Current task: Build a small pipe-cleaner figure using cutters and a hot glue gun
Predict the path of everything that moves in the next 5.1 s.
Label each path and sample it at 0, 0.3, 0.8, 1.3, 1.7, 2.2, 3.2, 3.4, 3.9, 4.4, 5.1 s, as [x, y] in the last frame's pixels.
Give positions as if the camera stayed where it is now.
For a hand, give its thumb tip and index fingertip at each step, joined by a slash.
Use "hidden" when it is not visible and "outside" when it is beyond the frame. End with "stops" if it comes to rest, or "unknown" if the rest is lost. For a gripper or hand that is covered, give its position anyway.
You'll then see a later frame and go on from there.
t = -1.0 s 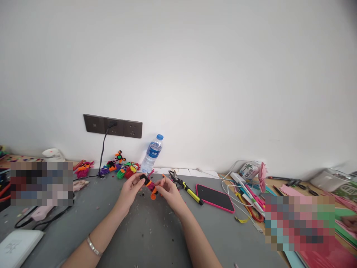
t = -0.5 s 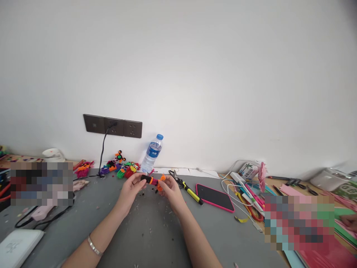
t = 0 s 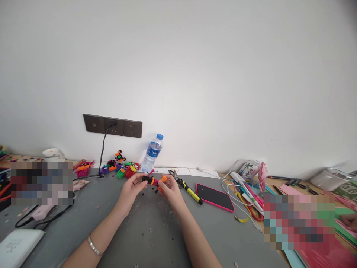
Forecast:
orange, black and magenta pipe-cleaner figure: [155, 182] [155, 181] [155, 180] [141, 166] [141, 165] [138, 165] [147, 170] [150, 171] [156, 179] stops
left hand: [147, 180]/[146, 176] [147, 180]/[146, 176] [146, 181]/[144, 177] [138, 176]/[135, 175] [140, 177]/[136, 174] [139, 175]/[137, 172] [147, 180]/[146, 177] [149, 182]/[148, 179] [155, 189]/[153, 187] stops
right hand: [158, 180]/[163, 179] [161, 177]/[164, 179] [164, 175]/[164, 177] [152, 191]/[147, 187] [149, 199]/[140, 199] [147, 201]/[142, 200] [160, 185]/[158, 186] [161, 183]/[160, 186] [162, 180]/[160, 182] [160, 181]/[158, 183] [159, 181]/[164, 179]

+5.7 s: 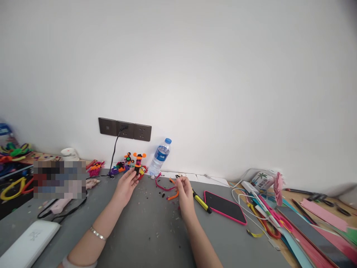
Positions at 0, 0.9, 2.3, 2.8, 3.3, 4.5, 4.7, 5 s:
orange, black and magenta pipe-cleaner figure: [138, 162] [137, 162] [166, 179] stops
left hand: [136, 173]/[135, 169] [134, 172]/[134, 170] [157, 185]/[156, 187] [158, 193]/[164, 182] [159, 194]/[163, 180] [156, 190]/[162, 179] stops
right hand: [179, 178]/[178, 183] [178, 178]/[176, 185] [162, 186]/[163, 189] [164, 186]/[166, 187] [164, 185]/[167, 187] [167, 184]/[166, 185] stops

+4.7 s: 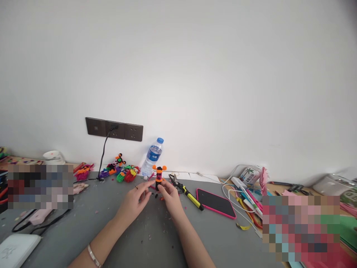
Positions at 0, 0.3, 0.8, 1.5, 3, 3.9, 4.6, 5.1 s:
orange, black and magenta pipe-cleaner figure: [159, 176] [158, 177] [159, 177] [145, 181] [144, 174] [146, 176] [152, 178] [152, 179]
left hand: [149, 192]/[155, 181] [149, 192]/[156, 182] [149, 191]/[153, 180] [149, 189]/[146, 186] [147, 183]/[142, 185] [149, 186]/[145, 184] [150, 189]/[147, 188] [146, 184]/[145, 182]
right hand: [158, 185]/[158, 187] [158, 185]/[157, 187] [158, 185]/[157, 187] [161, 189]/[157, 188] [154, 193]/[152, 195] [155, 190]/[154, 193] [166, 182]/[167, 183] [167, 181]/[166, 182]

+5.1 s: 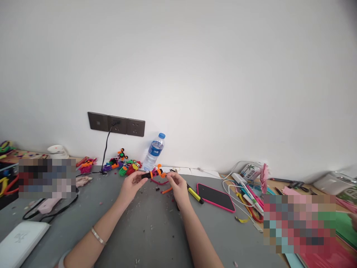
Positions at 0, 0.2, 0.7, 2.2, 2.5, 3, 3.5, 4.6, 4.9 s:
orange, black and magenta pipe-cleaner figure: [154, 173] [155, 174] [155, 174] [156, 204] stops
left hand: [148, 178]/[147, 175] [149, 179]/[148, 176] [149, 178]/[148, 176] [149, 190]/[150, 189] [151, 210]/[153, 199] [149, 190]/[150, 185] [150, 186]/[151, 187] stops
right hand: [168, 175]/[167, 176] [166, 176]/[165, 177] [165, 178]/[168, 174] [181, 171]/[180, 172] [182, 171]/[180, 173] [168, 180]/[163, 178] [169, 175]/[163, 171] [156, 165]/[157, 163] [156, 167]/[157, 165]

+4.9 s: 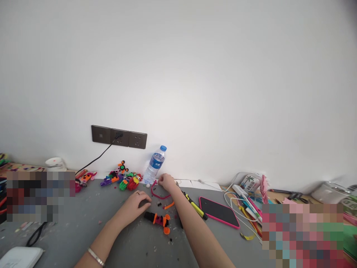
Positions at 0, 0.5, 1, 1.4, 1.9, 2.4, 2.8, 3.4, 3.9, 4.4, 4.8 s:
orange, black and magenta pipe-cleaner figure: [158, 220] [159, 219] [158, 214] [158, 215] [158, 215] [160, 208] [161, 208] [157, 195] [154, 191] [155, 192] [157, 195]
tiny black pipe-cleaner piece: [171, 240] [171, 240] [171, 240] [171, 240] [171, 240] [171, 240] [171, 240] [171, 240] [170, 242] [170, 238] [177, 197]
left hand: [150, 202]/[152, 204] [155, 219]/[153, 210] [152, 214]/[152, 211] [153, 213]/[152, 210] [152, 212]/[152, 210] [151, 205]/[153, 203] [151, 205]/[153, 203] [148, 196]/[148, 193] [147, 193]/[146, 190] [148, 194]/[147, 191] [149, 196]/[149, 193]
right hand: [157, 179]/[158, 177] [167, 190]/[165, 192] [172, 208]/[172, 211] [171, 209]/[169, 213] [173, 204]/[170, 201] [173, 200]/[169, 202] [170, 202]/[169, 202] [171, 205]/[171, 208] [171, 246]/[171, 242] [172, 233]/[171, 237] [177, 198]/[178, 201]

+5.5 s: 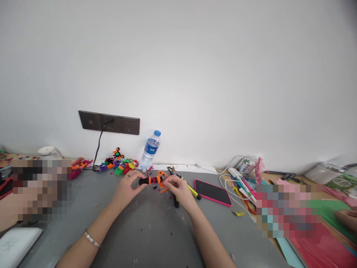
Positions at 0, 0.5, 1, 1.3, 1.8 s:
tiny black pipe-cleaner piece: [163, 182] [161, 195] [160, 209] stops
right hand: [165, 183]/[164, 186] [163, 201]/[162, 204] [166, 197]/[160, 200] [169, 180]/[168, 180] [169, 181]/[168, 184]

